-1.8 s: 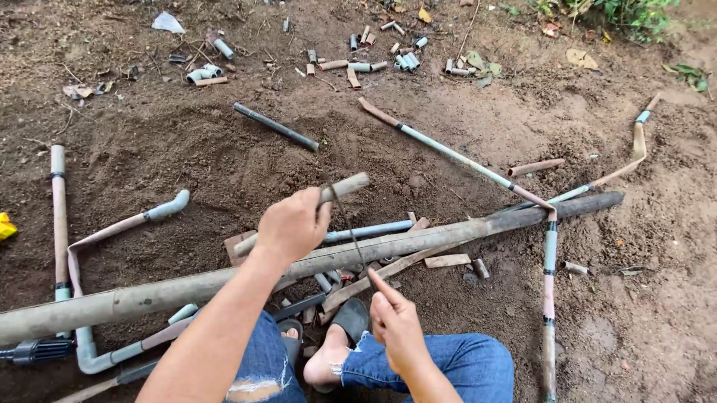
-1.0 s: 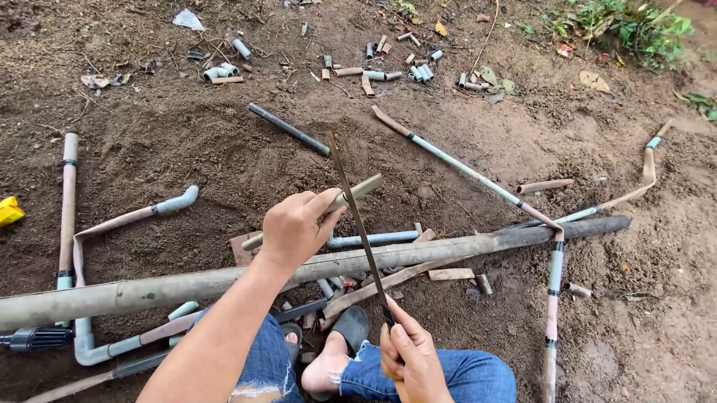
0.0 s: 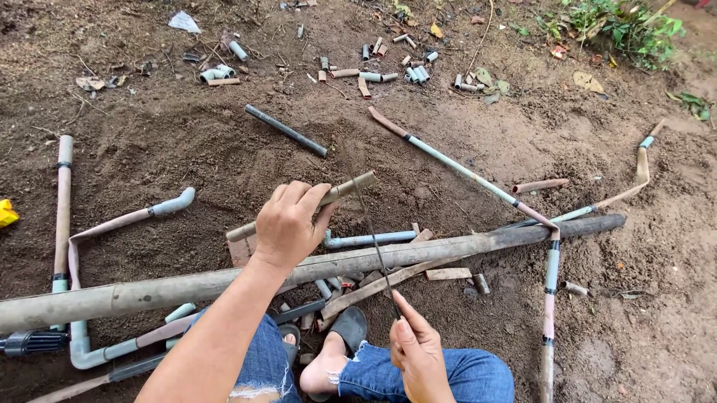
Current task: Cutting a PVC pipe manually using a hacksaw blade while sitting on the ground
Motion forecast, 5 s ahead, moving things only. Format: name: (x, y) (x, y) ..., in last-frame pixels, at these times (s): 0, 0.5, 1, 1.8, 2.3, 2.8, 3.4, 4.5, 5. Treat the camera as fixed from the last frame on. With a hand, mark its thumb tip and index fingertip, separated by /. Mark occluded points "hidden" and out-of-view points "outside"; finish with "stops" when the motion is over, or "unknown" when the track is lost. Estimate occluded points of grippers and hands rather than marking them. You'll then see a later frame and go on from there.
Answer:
short grey PVC pipe: (303, 206) (302, 209) (304, 214) (307, 218) (304, 224) (324, 252) (299, 234) (304, 223) (301, 223)
hacksaw blade with taped grip: (372, 235) (437, 216) (353, 237) (357, 237) (353, 256) (357, 231) (365, 233) (376, 236) (355, 250)
left hand: (331, 200)/(325, 186) (325, 198)/(319, 183) (332, 206)/(327, 190) (330, 209)/(325, 199) (328, 219)/(321, 216) (348, 244)/(334, 243) (334, 220)/(313, 231) (340, 213)/(316, 215) (329, 213)/(313, 215)
right hand: (398, 325)/(393, 295) (414, 317)/(419, 284) (384, 332)/(379, 302) (384, 327)/(379, 298) (380, 322)/(375, 297) (379, 310)/(373, 286) (383, 317)/(380, 291) (390, 326)/(389, 297) (382, 332)/(377, 304)

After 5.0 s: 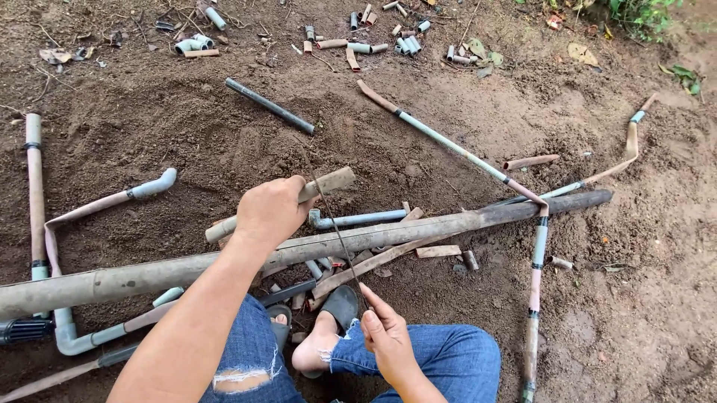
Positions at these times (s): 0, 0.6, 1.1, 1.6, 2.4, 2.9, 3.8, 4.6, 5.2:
short grey PVC pipe: (281, 205) (286, 231) (265, 214) (267, 217) (262, 216) (290, 233) (290, 234) (287, 225) (281, 219)
hacksaw blade with taped grip: (338, 233) (332, 240) (315, 228) (320, 229) (313, 228) (330, 228) (335, 235) (335, 229) (334, 238)
left hand: (311, 194)/(294, 197) (314, 230)/(300, 228) (301, 210)/(281, 217) (297, 206)/(279, 217) (302, 204)/(280, 222) (306, 222)/(296, 226) (308, 236)/(301, 232) (307, 227)/(298, 225) (306, 218)/(297, 219)
right hand: (365, 314)/(360, 286) (354, 305)/(348, 276) (355, 320)/(345, 295) (354, 301)/(346, 278) (352, 308)/(345, 284) (352, 289)/(345, 266) (354, 291)/(346, 270) (354, 290)/(348, 268) (364, 305)/(357, 284)

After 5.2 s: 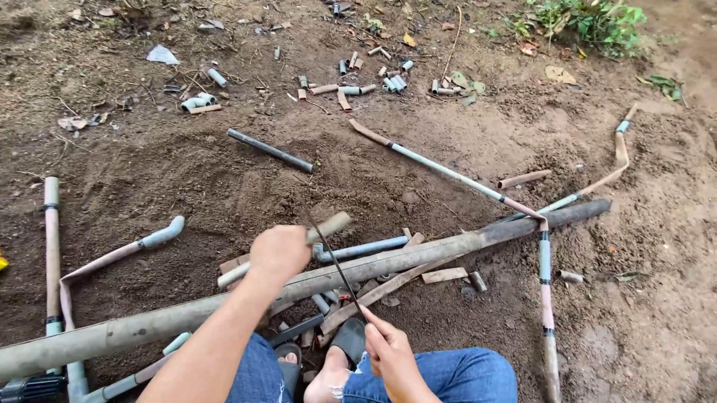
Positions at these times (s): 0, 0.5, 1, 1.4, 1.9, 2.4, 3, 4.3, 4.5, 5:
short grey PVC pipe: (285, 250) (283, 248) (274, 237) (286, 244) (266, 234) (276, 238) (282, 244) (279, 246) (266, 236) (274, 235)
hacksaw blade with taped grip: (336, 264) (335, 264) (331, 259) (333, 257) (333, 272) (333, 256) (334, 256) (332, 259) (329, 256) (358, 246)
left hand: (308, 247)/(300, 248) (308, 236)/(291, 243) (304, 233)/(287, 243) (295, 237)/(288, 238) (286, 226)/(276, 234) (298, 237)/(291, 240) (301, 242)/(296, 243) (297, 235)/(288, 241) (286, 227)/(277, 231) (298, 223)/(285, 230)
right hand: (370, 328)/(362, 308) (366, 331)/(359, 309) (364, 327)/(356, 306) (366, 320)/(359, 297) (365, 332)/(356, 309) (363, 314)/(356, 294) (361, 313)/(353, 293) (364, 327)/(356, 307) (367, 327)/(359, 306) (387, 322)/(378, 297)

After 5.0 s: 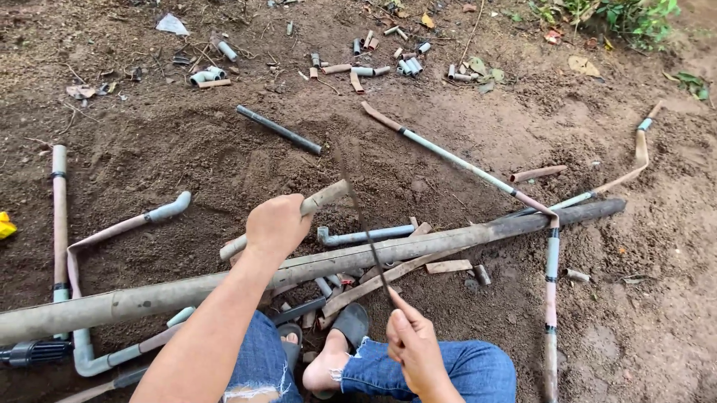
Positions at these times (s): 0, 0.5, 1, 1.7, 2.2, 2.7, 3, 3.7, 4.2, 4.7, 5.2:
short grey PVC pipe: (285, 219) (295, 213) (286, 207) (292, 226) (309, 249) (311, 244) (298, 234) (312, 243) (291, 223) (310, 235) (278, 218)
hacksaw blade with taped grip: (369, 235) (353, 250) (343, 243) (347, 245) (353, 238) (348, 223) (346, 250) (349, 223) (341, 248) (349, 229) (336, 247)
left hand: (309, 209)/(296, 215) (320, 200)/(310, 199) (312, 197)/(306, 195) (322, 216)/(315, 218) (337, 234)/(320, 239) (332, 244)/(324, 243) (322, 230)/(314, 233) (328, 247)/(324, 245) (326, 211)/(310, 220) (327, 229)/(318, 234) (304, 212)/(296, 221)
right hand: (394, 313)/(386, 288) (383, 329)/(377, 302) (381, 335)/(375, 308) (377, 320)/(371, 297) (371, 304)/(367, 281) (371, 301)/(365, 279) (372, 311)/(366, 290) (371, 299)/(365, 276) (368, 310)/(361, 286) (371, 307)/(366, 282) (367, 309)/(358, 286)

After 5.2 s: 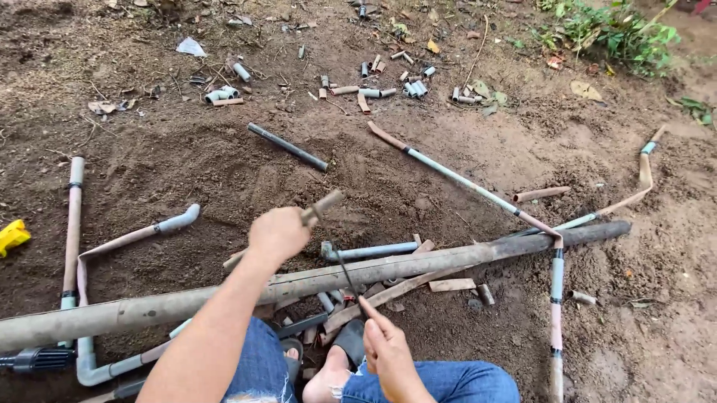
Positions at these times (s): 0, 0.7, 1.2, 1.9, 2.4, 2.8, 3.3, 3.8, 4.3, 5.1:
short grey PVC pipe: (283, 231) (310, 248) (287, 231) (298, 237) (306, 246) (306, 246) (299, 251) (303, 237) (291, 224) (319, 233)
hacksaw blade with taped grip: (339, 260) (345, 239) (339, 261) (348, 256) (351, 253) (351, 257) (370, 239) (368, 246) (386, 248) (433, 150)
left hand: (308, 225)/(301, 234) (319, 244)/(312, 251) (309, 225)/(301, 237) (319, 243)/(311, 247) (325, 250)/(320, 253) (328, 248)/(321, 249) (328, 221)/(324, 238) (333, 225)/(337, 220) (328, 219)/(329, 205) (353, 226)/(358, 220)
right hand: (368, 322)/(361, 299) (367, 316)/(361, 294) (366, 330)/(360, 303) (371, 315)/(363, 294) (374, 316)/(367, 293) (373, 316)/(364, 295) (388, 320)/(383, 297) (384, 336)/(385, 305) (400, 333)/(401, 300) (384, 256)/(384, 248)

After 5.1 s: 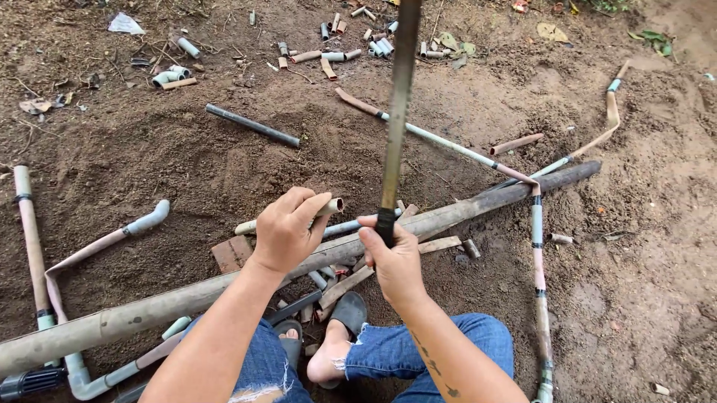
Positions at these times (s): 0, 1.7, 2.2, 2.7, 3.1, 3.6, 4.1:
short grey PVC pipe: (290, 217) (196, 196) (180, 182) (248, 203) (311, 241) (316, 233) (325, 242)
hacksaw blade with taped grip: (399, 112) (384, 265) (390, 247) (398, 225) (337, 159) (307, 160) (287, 157)
left hand: (325, 204)/(329, 197) (269, 200)/(242, 217) (280, 191)/(231, 204) (306, 184)/(288, 196) (356, 222)/(340, 232) (340, 222)/(345, 215) (361, 229)/(353, 227)
right hand: (362, 230)/(361, 222) (469, 318)/(460, 304) unknown

